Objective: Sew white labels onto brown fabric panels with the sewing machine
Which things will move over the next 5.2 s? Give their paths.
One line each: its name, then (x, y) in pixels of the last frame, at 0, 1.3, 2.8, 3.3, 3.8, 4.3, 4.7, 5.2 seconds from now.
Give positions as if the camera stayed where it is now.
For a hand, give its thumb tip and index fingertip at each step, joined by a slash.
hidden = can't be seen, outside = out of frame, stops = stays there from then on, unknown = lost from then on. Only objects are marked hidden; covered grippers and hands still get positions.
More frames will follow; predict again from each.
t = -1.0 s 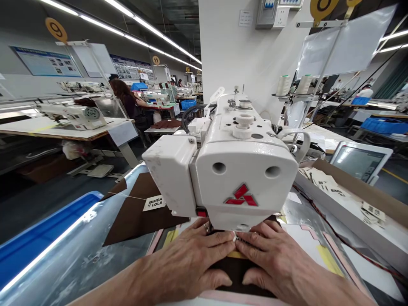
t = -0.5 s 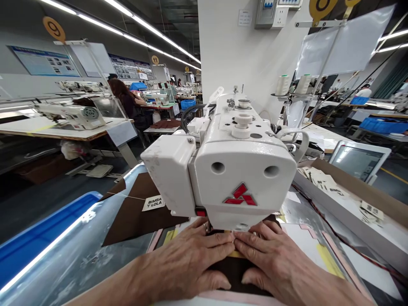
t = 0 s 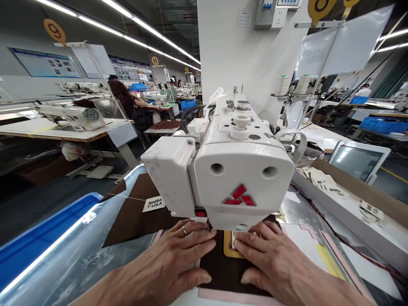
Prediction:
brown fabric panel: (231, 265) (228, 264) (233, 249) (212, 263) (219, 264) (225, 262) stops
white BIMBA Y LOLA label: (238, 241) (238, 241) (239, 230) (220, 239) (222, 237) stops
left hand: (205, 274)/(217, 244) (204, 279)/(215, 250) (201, 259)/(212, 234) (182, 266)/(196, 246) (209, 253)/(216, 247) (226, 278)/(234, 247) (227, 280)/(237, 245) (221, 277)/(233, 246)
right hand: (239, 276)/(232, 243) (239, 279)/(232, 246) (253, 255)/(245, 234) (240, 297)/(233, 258) (232, 291)/(228, 254) (230, 288)/(229, 254) (236, 275)/(231, 257) (247, 293)/(242, 263)

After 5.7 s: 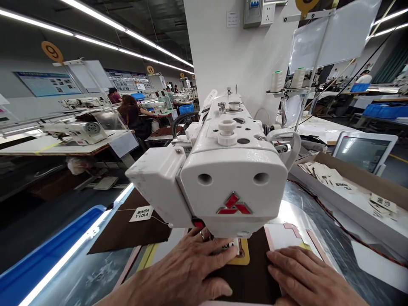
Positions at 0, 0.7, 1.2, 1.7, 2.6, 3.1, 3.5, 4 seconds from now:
brown fabric panel: (236, 267) (236, 268) (231, 269) (231, 269) (236, 268) (235, 268) (238, 270) (238, 249)
white BIMBA Y LOLA label: (228, 246) (226, 245) (228, 244) (228, 244) (230, 245) (228, 244) (229, 246) (229, 234)
left hand: (222, 286)/(238, 252) (217, 263)/(232, 261) (223, 274)/(239, 251) (220, 274)/(239, 247) (229, 277)/(239, 250) (222, 276)/(239, 251) (221, 273)/(239, 250) (219, 258)/(232, 237)
right hand: (277, 295)/(269, 270) (271, 289)/(258, 277) outside/(236, 263) outside/(237, 265) (274, 305)/(260, 274) (271, 305)/(258, 272) outside/(263, 276) (275, 299)/(266, 267)

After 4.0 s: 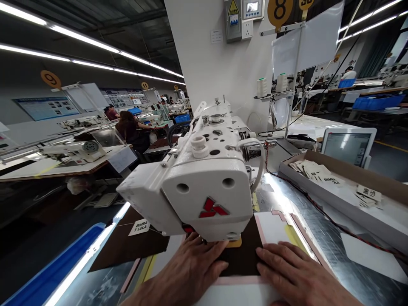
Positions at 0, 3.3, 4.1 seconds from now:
brown fabric panel: (233, 253) (239, 269) (240, 266)
white BIMBA Y LOLA label: (226, 239) (240, 244) (238, 242)
left hand: (217, 264)/(228, 242) (183, 291)/(188, 266) (210, 289)/(212, 247)
right hand: (269, 298)/(260, 268) (287, 283)/(272, 257) (268, 280)/(264, 259)

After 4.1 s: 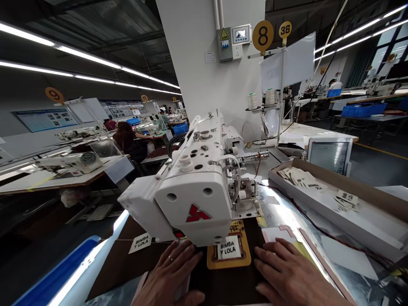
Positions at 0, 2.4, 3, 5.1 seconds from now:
brown fabric panel: (229, 272) hidden (158, 281) hidden
right hand: (254, 283)/(252, 265) (260, 294)/outside (259, 293)/(263, 302) (239, 180)/(234, 193)

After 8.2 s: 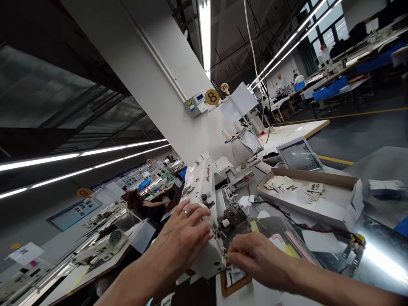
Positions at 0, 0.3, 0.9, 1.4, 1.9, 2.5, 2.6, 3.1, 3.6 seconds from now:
white sewing thread: (226, 257) (224, 242) (222, 239) (218, 234) (223, 235) (225, 237) (230, 236) (219, 230) (219, 234)
left hand: (211, 233)/(208, 240) (212, 219)/(209, 227) (207, 220)/(207, 224) (206, 218)/(207, 224) (208, 217)/(208, 219) (204, 218)/(206, 224) (205, 218)/(207, 225) stops
right hand: (237, 258)/(244, 272) (230, 244)/(233, 254) (225, 246)/(230, 249) (222, 237)/(229, 244) (228, 234)/(241, 242) (229, 238)/(239, 248) (235, 237)/(243, 246) (221, 230)/(228, 239) (223, 238)/(227, 244)

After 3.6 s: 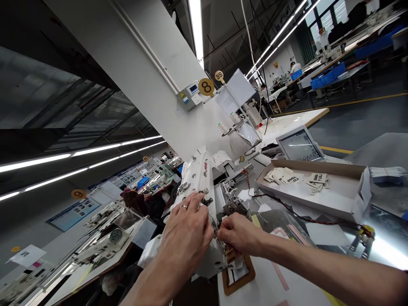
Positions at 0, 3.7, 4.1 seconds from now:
white sewing thread: (218, 233) (226, 256) (234, 262)
left hand: (203, 221)/(204, 227) (217, 273)/(222, 273) (223, 272)/(226, 268)
right hand: (222, 237)/(227, 244) (241, 270)/(243, 281) (253, 275)/(253, 283)

